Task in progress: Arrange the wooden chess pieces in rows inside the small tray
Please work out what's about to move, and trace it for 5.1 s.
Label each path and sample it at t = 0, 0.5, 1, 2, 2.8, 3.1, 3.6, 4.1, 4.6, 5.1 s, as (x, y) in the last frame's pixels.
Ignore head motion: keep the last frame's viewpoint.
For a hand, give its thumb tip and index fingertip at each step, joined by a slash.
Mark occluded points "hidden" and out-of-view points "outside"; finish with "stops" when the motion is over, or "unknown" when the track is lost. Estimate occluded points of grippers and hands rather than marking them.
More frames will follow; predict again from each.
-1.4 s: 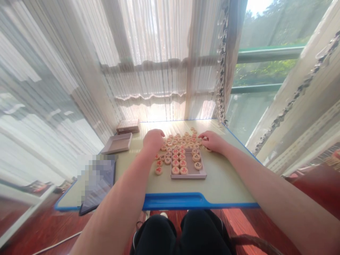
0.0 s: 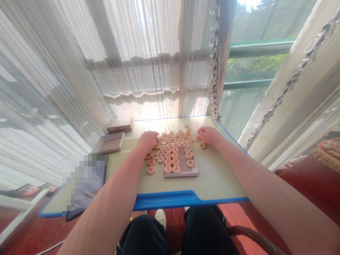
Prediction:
left hand: (153, 140)/(159, 134) (151, 141)/(152, 137) (153, 136)/(157, 134) (167, 139)/(167, 140) (166, 140)/(166, 138) (161, 142)/(166, 135) (168, 136)/(170, 136) (172, 140)/(175, 139) (172, 142)/(173, 142) (180, 139)/(178, 131)
right hand: (200, 132)/(198, 136) (194, 137)/(192, 137) (192, 139)/(190, 140) (195, 135)/(193, 136) (193, 137)/(191, 138) (193, 137)/(191, 139) (191, 135)/(189, 136) (188, 139)/(186, 141) (188, 139)/(187, 141) (185, 143)/(180, 138)

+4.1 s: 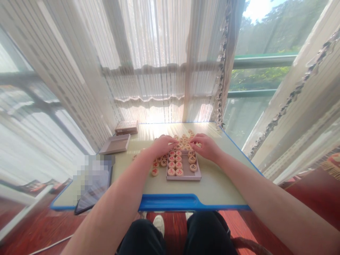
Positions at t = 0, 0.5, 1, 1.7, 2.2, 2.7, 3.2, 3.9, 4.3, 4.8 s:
round wooden chess piece with dark character: hidden hidden (184, 140) (186, 139) (186, 139) (185, 143) (185, 143) (196, 169) stops
left hand: (176, 144)/(179, 143) (175, 146)/(176, 146) (183, 143)/(182, 136) (187, 142)/(187, 142) (187, 145)/(184, 140) (186, 147)/(184, 143) (184, 148)/(183, 144) (169, 138)/(174, 137) stops
right hand: (191, 144)/(190, 146) (191, 144)/(190, 146) (188, 148)/(184, 143) (190, 142)/(186, 139) (189, 143)/(187, 138) (186, 146)/(184, 143) (186, 147)/(184, 143) (197, 169)/(193, 163) (195, 167)/(192, 160) (194, 169)/(192, 165)

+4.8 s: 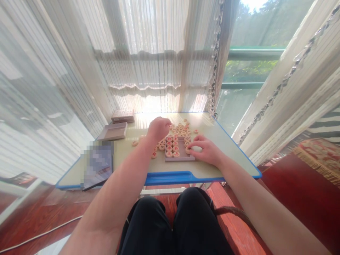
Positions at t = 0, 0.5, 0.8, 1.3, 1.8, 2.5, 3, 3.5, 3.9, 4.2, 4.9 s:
left hand: (165, 125)/(171, 127) (164, 126)/(170, 129) (162, 123)/(168, 126) (157, 139)/(155, 139) (157, 143)/(158, 141) (157, 145)/(158, 141) (154, 139)/(152, 131) (183, 156)/(180, 151) (189, 156)/(183, 154) (189, 156)/(184, 158) (186, 158)/(185, 157)
right hand: (189, 151)/(187, 149) (189, 152)/(189, 151) (197, 140)/(195, 137) (199, 136)/(199, 132) (200, 134)/(199, 134) (200, 131)/(198, 139) (202, 129)/(197, 138) (197, 130)/(196, 139) (201, 128)/(198, 140) (201, 128)/(197, 140) (199, 130)/(197, 140)

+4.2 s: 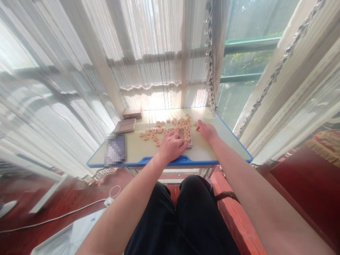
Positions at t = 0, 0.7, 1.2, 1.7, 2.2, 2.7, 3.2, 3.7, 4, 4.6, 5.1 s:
left hand: (186, 143)/(183, 145) (184, 145)/(183, 145) (182, 144)/(181, 146) (186, 146)/(184, 146) (186, 146)/(186, 146) (186, 147)/(187, 142) (168, 134)/(169, 131) (154, 121)/(158, 118) (163, 122)/(167, 121) (168, 123)/(172, 123) (167, 122)/(171, 123)
right hand: (198, 120)/(197, 132) (197, 122)/(196, 131) (196, 122)/(196, 132) (196, 123)/(195, 132) (196, 123)/(195, 132) (197, 122)/(196, 131) (197, 125)/(195, 127) (196, 132)/(195, 124) (197, 130)/(194, 125) (178, 124)/(175, 124) (179, 123)/(178, 124)

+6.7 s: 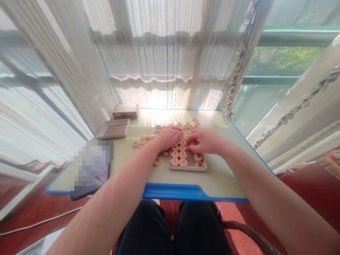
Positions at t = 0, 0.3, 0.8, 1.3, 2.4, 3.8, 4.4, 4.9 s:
round wooden chess piece with dark character: hidden hidden hidden hidden hidden (188, 133) (191, 133) (196, 132)
left hand: (183, 132)/(184, 136) (183, 133)/(182, 138) (184, 134)/(182, 139) (183, 133)/(182, 140) (172, 133)/(176, 129) (186, 131)/(187, 129) (169, 121)/(169, 126) (171, 126)/(168, 133)
right hand: (191, 147)/(189, 148) (192, 149)/(192, 150) (193, 144)/(197, 143) (195, 144)/(199, 143) (198, 134)/(197, 136) (189, 137)/(188, 132) (190, 135)/(191, 132) (195, 134)/(195, 131)

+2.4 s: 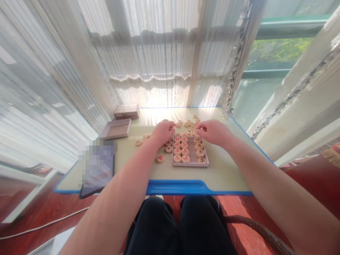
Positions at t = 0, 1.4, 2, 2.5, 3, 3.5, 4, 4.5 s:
round wooden chess piece with dark character: hidden (190, 129) (193, 130) (198, 128) (207, 158) (205, 157) stops
left hand: (174, 130)/(177, 127) (188, 128)/(188, 126) (170, 119)/(171, 123) (173, 124)/(170, 131) (174, 130)/(170, 137) stops
right hand: (200, 130)/(199, 132) (191, 133)/(189, 128) (192, 132)/(192, 129) (196, 130)/(196, 127) (204, 163)/(203, 156) stops

